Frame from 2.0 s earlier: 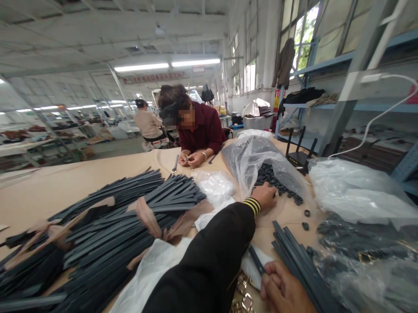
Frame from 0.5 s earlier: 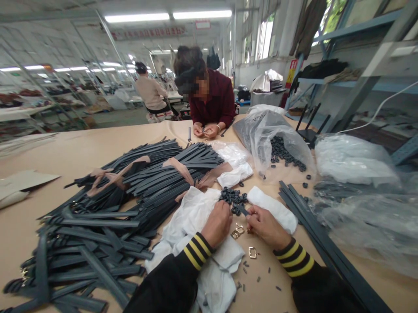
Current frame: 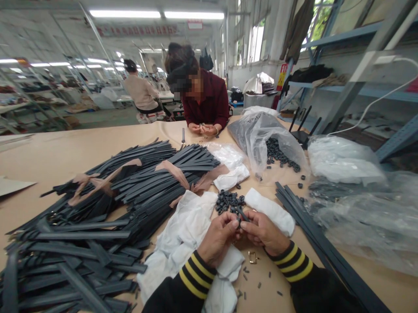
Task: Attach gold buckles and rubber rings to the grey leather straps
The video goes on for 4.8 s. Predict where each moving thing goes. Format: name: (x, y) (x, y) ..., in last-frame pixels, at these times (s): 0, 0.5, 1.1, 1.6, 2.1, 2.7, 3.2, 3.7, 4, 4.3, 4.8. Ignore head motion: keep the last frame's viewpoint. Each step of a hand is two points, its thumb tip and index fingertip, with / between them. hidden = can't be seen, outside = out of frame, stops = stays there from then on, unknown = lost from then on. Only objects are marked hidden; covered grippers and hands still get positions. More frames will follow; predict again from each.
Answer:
grey leather strap: (244, 219) (241, 225) (241, 228) (238, 228) (237, 224) (238, 222) (239, 222) (248, 216) (243, 222) stops
gold buckle: hidden hidden hidden hidden hidden hidden (237, 237) (240, 234) (235, 229) (236, 227) (238, 223)
left hand: (240, 221)/(238, 224) (240, 223)/(239, 222) (236, 221)/(236, 222) (235, 219)/(238, 223) (233, 216)/(232, 222) (239, 219)/(238, 222) (227, 213)/(227, 218) (239, 236)/(239, 237) (240, 223)/(235, 225) (240, 224)/(237, 226) (241, 222)/(239, 227)

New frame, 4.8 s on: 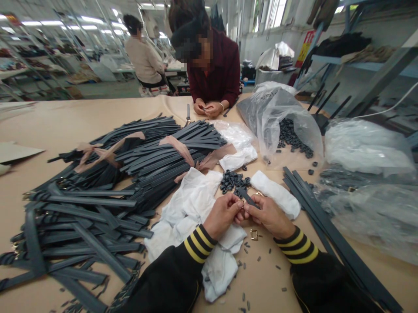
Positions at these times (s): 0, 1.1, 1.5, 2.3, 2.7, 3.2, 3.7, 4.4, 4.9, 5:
grey leather strap: (248, 199) (247, 211) (239, 204) (241, 200) (243, 200) (242, 215) (246, 211) (247, 208) (256, 213) (254, 213)
gold buckle: (242, 203) (237, 205) (244, 206) (245, 203) (251, 203) (249, 211) (247, 212) (242, 205) (246, 210) (245, 208)
left hand: (246, 201)/(242, 206) (242, 201)/(238, 209) (247, 202)/(247, 215) (244, 201)/(243, 204) (245, 207)/(252, 203) (253, 214)/(251, 217) (248, 204)/(246, 210) (245, 200)/(241, 205) (254, 213)/(247, 215) (253, 212)/(246, 214)
right hand: (244, 206)/(247, 212) (251, 211)/(248, 214) (244, 209)/(245, 204) (246, 205)/(249, 207) (249, 202)/(256, 201) (245, 212)/(254, 203) (248, 211)/(251, 220) (247, 210)/(254, 225) (252, 216)/(256, 225) (252, 216)/(256, 225)

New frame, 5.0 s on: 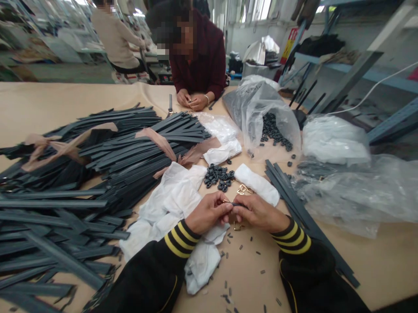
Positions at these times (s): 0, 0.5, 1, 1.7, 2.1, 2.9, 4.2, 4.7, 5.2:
grey leather strap: (236, 205) (237, 208) (224, 196) (252, 189) (252, 189) (252, 189) (244, 177) (242, 179) (240, 182)
gold buckle: (227, 202) (230, 205) (225, 200) (217, 194) (218, 194) (221, 196) (218, 193) (219, 194) (221, 196)
left hand: (234, 205)/(229, 207) (232, 207)/(232, 211) (230, 204)/(227, 208) (223, 191)/(219, 196) stops
right hand: (234, 208)/(238, 217) (234, 212)/(235, 218) (224, 190)/(221, 190) (230, 192)/(232, 193) (231, 193)/(233, 193) (233, 196)/(231, 197) unknown

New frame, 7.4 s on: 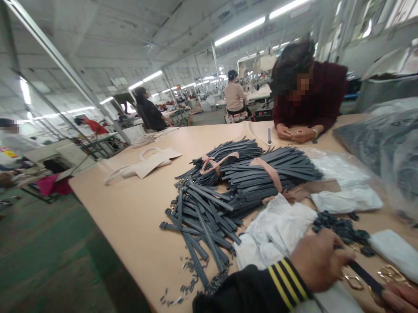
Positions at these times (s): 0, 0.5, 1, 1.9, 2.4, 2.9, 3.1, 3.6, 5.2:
grey leather strap: hidden hidden outside (376, 277) (371, 278) (378, 281) (385, 282) outside hidden
dark rubber ring: hidden hidden hidden (323, 226) (344, 248) (354, 252) (359, 254) hidden hidden

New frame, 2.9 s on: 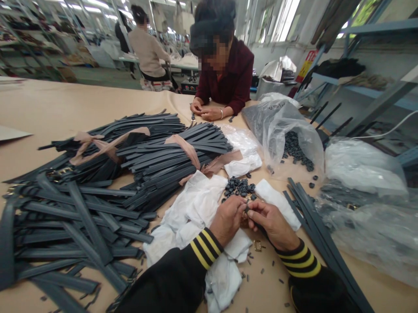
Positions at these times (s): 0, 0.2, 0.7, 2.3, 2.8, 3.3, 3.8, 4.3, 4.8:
grey leather strap: (257, 223) (260, 222) (272, 234) hidden hidden hidden (255, 207) (264, 202) (263, 209)
gold buckle: hidden hidden hidden hidden hidden hidden hidden (254, 220) (248, 208)
left hand: (244, 206)/(247, 207) (232, 194)/(231, 190) (239, 197)/(237, 203) (239, 202)/(241, 202) unknown
right hand: (248, 211)/(247, 212) (249, 210)/(249, 212) (257, 217)/(248, 217) unknown

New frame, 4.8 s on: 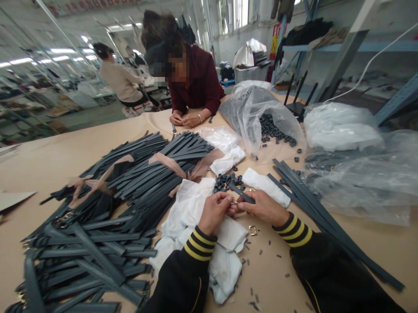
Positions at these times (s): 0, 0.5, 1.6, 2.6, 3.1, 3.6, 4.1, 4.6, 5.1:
grey leather strap: (247, 197) (243, 199) (241, 190) (239, 211) (232, 202) (233, 195) (232, 197) stops
gold buckle: (234, 201) (234, 202) (231, 196) (232, 210) (236, 204) stops
left hand: (234, 196)/(234, 200) (237, 200)/(237, 204) (233, 195)/(232, 196) (231, 206)/(232, 205) (234, 199)/(231, 200) (236, 199)/(236, 199) (229, 193)/(230, 198) (239, 198)/(234, 198) (236, 198)/(235, 201)
right hand: (238, 206)/(241, 208) (237, 206)/(240, 215) (241, 195)/(240, 194) (244, 212)/(243, 217) (237, 206)/(237, 210) (238, 200)/(238, 200) (237, 201)/(238, 203) (236, 198)/(243, 197) (237, 199)/(241, 204)

